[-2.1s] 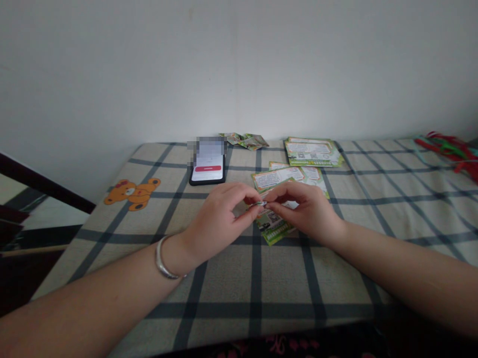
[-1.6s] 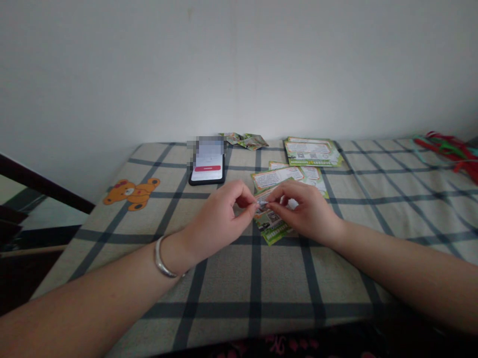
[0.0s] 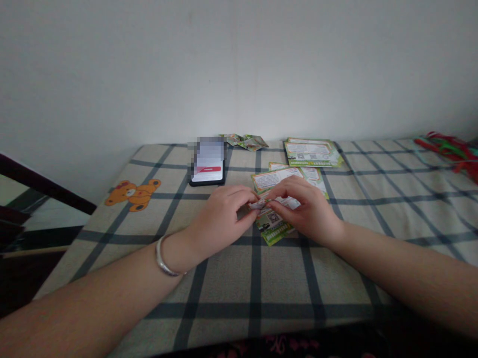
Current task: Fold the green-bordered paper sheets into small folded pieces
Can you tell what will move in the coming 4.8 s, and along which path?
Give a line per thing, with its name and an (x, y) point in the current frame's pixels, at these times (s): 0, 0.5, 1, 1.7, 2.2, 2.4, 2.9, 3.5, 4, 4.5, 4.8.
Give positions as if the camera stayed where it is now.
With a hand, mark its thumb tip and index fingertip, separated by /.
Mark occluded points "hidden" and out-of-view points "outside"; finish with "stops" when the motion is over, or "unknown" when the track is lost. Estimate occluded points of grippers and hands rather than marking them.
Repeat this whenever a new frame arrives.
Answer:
left hand: (257, 210)/(258, 208) (257, 209)/(256, 210) (255, 212)/(260, 214) (253, 209)/(257, 209) (249, 203)/(254, 197) (247, 199)/(248, 187) (251, 203)/(251, 199) (258, 212)/(261, 203) (260, 214)/(263, 207) (254, 213)/(266, 213) (251, 214)/(256, 212)
right hand: (269, 201)/(269, 202) (264, 210)/(263, 207) (266, 213)/(265, 215) (272, 212)/(268, 212) (273, 209)/(275, 203) (276, 203)/(283, 194) (283, 200)/(268, 199) (269, 209)/(267, 206) (270, 211)/(266, 210) (266, 211)/(262, 211) (270, 215)/(273, 211)

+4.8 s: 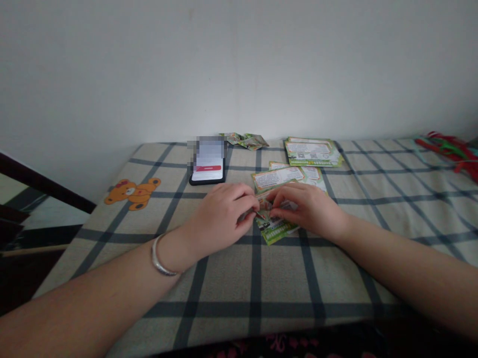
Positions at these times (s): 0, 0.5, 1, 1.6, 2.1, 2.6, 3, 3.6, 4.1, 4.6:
left hand: (252, 214)/(257, 212) (254, 217)/(252, 210) (255, 214)/(256, 214) (262, 218)/(259, 216) (263, 215)/(261, 217) (262, 216)/(258, 218) (259, 216)/(257, 217) (251, 211)/(253, 211) (255, 215)/(254, 211) (257, 216)/(247, 210)
right hand: (270, 215)/(273, 211) (274, 217)/(275, 215) (272, 218)/(272, 215) (278, 207)/(270, 204) (275, 208)/(272, 207) (274, 210)/(265, 211) (273, 209)/(272, 209) (271, 218)/(277, 210) (273, 219)/(275, 215) (272, 213)/(276, 213)

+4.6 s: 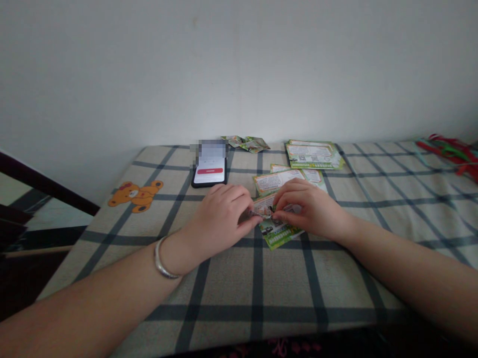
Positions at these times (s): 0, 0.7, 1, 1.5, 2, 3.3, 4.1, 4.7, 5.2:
left hand: (259, 218)/(249, 213) (259, 213)/(249, 212) (260, 217)/(249, 217) (260, 219)/(247, 218) (260, 219)/(249, 216) (254, 218)/(259, 221) unknown
right hand: (274, 216)/(278, 215) (274, 210)/(278, 212) (270, 217)/(279, 217) (268, 218)/(283, 219) (269, 219)/(284, 217) (277, 218)/(272, 223) (288, 225)/(279, 232) (293, 222)/(282, 229) (279, 225)/(274, 217)

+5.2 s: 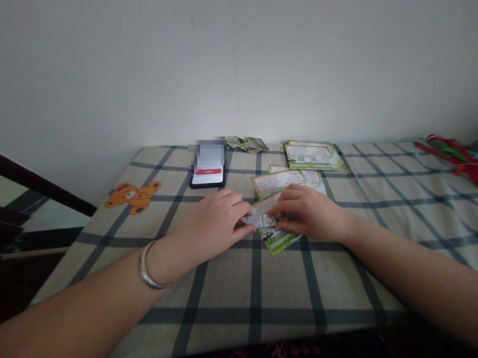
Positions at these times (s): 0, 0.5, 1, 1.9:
left hand: (251, 228)/(246, 219) (252, 224)/(255, 211) (258, 225)/(255, 213) (259, 217)/(251, 220)
right hand: (277, 227)/(272, 218) (274, 226)/(274, 219) (271, 221)/(276, 218) (267, 220)/(265, 218)

